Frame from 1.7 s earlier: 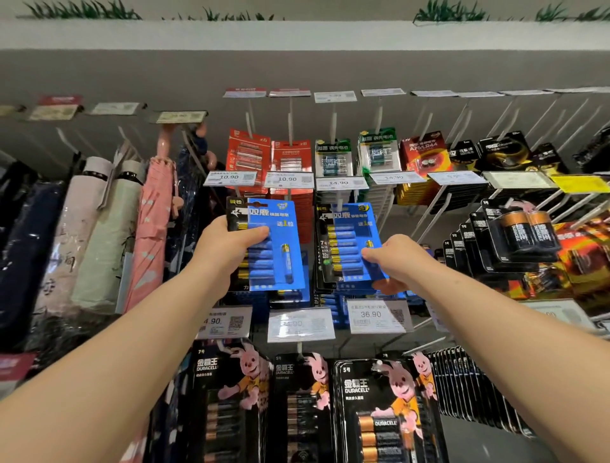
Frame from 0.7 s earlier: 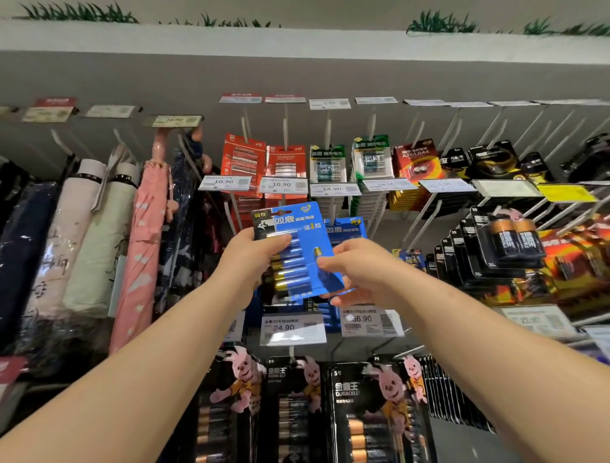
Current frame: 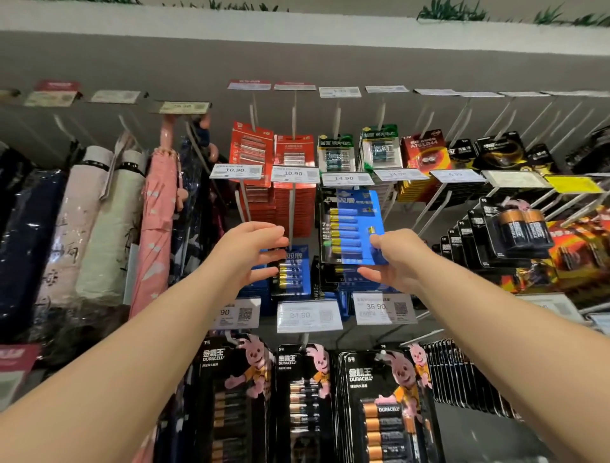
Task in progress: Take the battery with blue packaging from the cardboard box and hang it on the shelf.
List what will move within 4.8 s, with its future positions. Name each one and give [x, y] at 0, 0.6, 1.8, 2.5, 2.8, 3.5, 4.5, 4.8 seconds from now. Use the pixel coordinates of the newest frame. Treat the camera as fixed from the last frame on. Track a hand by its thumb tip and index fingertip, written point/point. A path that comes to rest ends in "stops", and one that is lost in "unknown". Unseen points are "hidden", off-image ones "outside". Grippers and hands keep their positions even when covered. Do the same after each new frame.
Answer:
large blue battery pack: [351, 227] [355, 244] hidden hidden hidden hidden hidden hidden
left hand: [282, 230]/[281, 227] [271, 218]/[272, 221] unknown
right hand: [370, 246]/[367, 242] [377, 247]/[383, 255] unknown

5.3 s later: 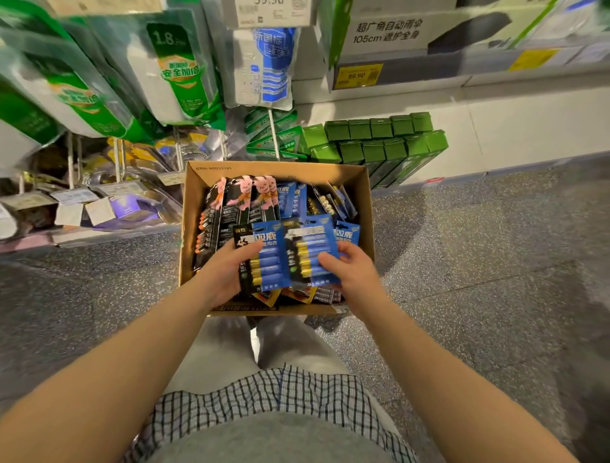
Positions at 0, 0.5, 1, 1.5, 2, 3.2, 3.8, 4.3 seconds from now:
small blue battery pack: [312, 251] [262, 266] [257, 267] [244, 258] hidden hidden hidden hidden
small blue battery pack: [347, 239] [347, 239] [338, 248] [288, 250] [232, 245] [126, 219] hidden hidden
small blue battery pack: [301, 239] [301, 239] [301, 239] [301, 239] [301, 239] [320, 246] outside hidden
left hand: [270, 245]/[270, 239] [268, 261]/[263, 249] [265, 262]/[258, 249] [260, 239]/[246, 236] [249, 248]/[241, 235] [200, 235]/[195, 217] outside unknown
right hand: [316, 255]/[322, 249] [337, 247]/[338, 256] [337, 259]/[347, 251] [303, 259]/[306, 246] [258, 258]/[262, 243] [314, 252]/[321, 248] outside unknown

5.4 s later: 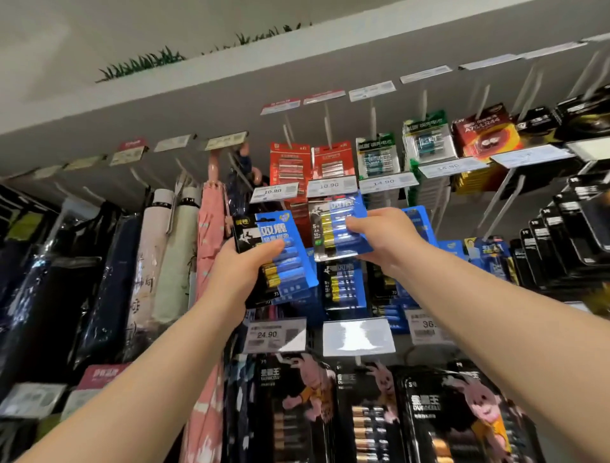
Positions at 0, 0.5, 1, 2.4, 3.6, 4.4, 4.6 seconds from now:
small blue battery pack: hidden hidden hidden [270, 263] [289, 254] [331, 236] [332, 231]
small blue battery pack: [274, 257] [271, 251] [276, 248] [336, 232] [333, 233] hidden hidden
small blue battery pack: [339, 227] [339, 234] [339, 240] hidden hidden hidden hidden
left hand: [282, 242]/[277, 236] [279, 234]/[273, 228] [283, 231]/[278, 224] [276, 232]/[273, 239] [293, 226]/[293, 228] [269, 238]/[264, 239] [266, 236]/[261, 236]

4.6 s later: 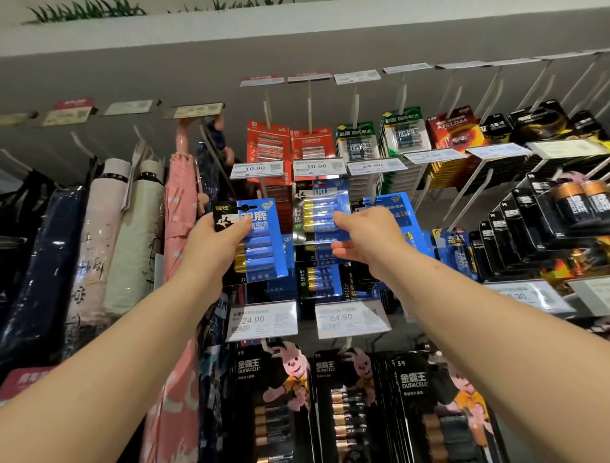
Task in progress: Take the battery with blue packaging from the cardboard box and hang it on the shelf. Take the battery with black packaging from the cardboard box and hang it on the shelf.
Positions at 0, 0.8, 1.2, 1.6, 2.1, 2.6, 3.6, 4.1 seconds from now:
small blue battery pack: [250, 242] [275, 227] [306, 229] [320, 216] [312, 224] [294, 239] hidden hidden
left hand: [249, 215]/[244, 214] [273, 200]/[270, 202] [301, 201]/[283, 204] [285, 221]/[276, 216] [271, 223]/[271, 223] [315, 272]/[324, 267] unknown
right hand: [333, 216]/[336, 226] [307, 233]/[319, 247] [316, 243]/[323, 250] [332, 226]/[337, 232] [323, 236]/[331, 242] [382, 294]/[386, 299] unknown

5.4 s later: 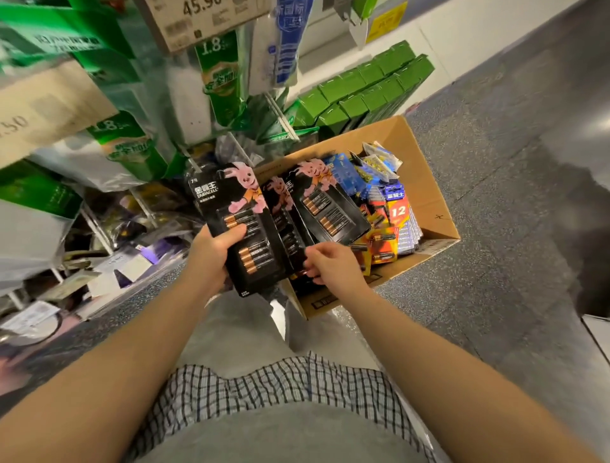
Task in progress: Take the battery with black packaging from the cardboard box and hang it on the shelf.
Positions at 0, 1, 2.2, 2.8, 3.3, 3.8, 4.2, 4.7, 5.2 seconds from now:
black Duracell battery pack with pink bunny: [285, 226] [271, 235] [240, 244] [247, 236] [250, 248] hidden hidden hidden hidden
black Duracell battery pack with pink bunny: [327, 204] [327, 204] [323, 206] [335, 215] [281, 230] [235, 245] [227, 255] [238, 252] [167, 433]
black Duracell battery pack with pink bunny: hidden hidden [291, 226] [291, 226] [291, 226] [291, 226] [295, 222] [313, 219] [349, 442]
left hand: [246, 229]/[242, 216] [242, 210]/[256, 213] [250, 247]/[248, 230] [252, 228]/[254, 222] [257, 216]/[268, 217] [227, 235]/[233, 235] [223, 246]/[226, 241] [233, 241]/[235, 230] [148, 441]/[137, 392]
right hand: [308, 247]/[305, 252] [318, 270]/[311, 269] [335, 219]/[358, 216] [357, 238]/[358, 231] [303, 247]/[310, 238] [296, 221]/[298, 235] [301, 246]/[303, 248] [347, 250]/[341, 250] [399, 368]/[397, 410]

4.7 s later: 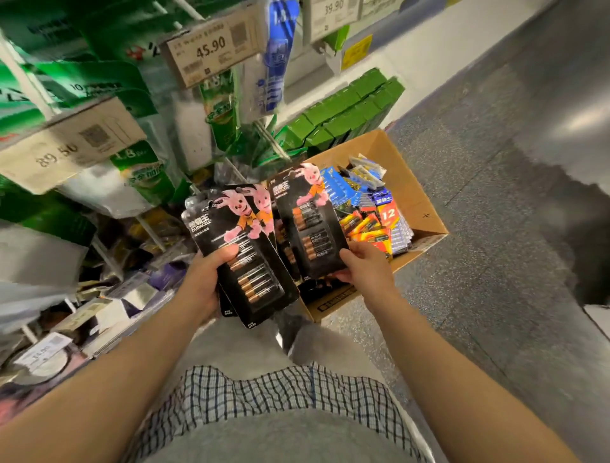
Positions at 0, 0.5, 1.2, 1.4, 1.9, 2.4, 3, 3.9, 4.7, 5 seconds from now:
black Duracell battery pack with pink bunny: [244, 260] [205, 414] hidden hidden hidden hidden hidden hidden hidden hidden
black Duracell battery pack with pink bunny: [310, 221] [355, 327] hidden hidden hidden hidden hidden hidden hidden hidden
left hand: [239, 250]/[240, 241] [193, 390]/[179, 354] unknown
right hand: [343, 249]/[338, 249] [397, 319]/[397, 345] unknown

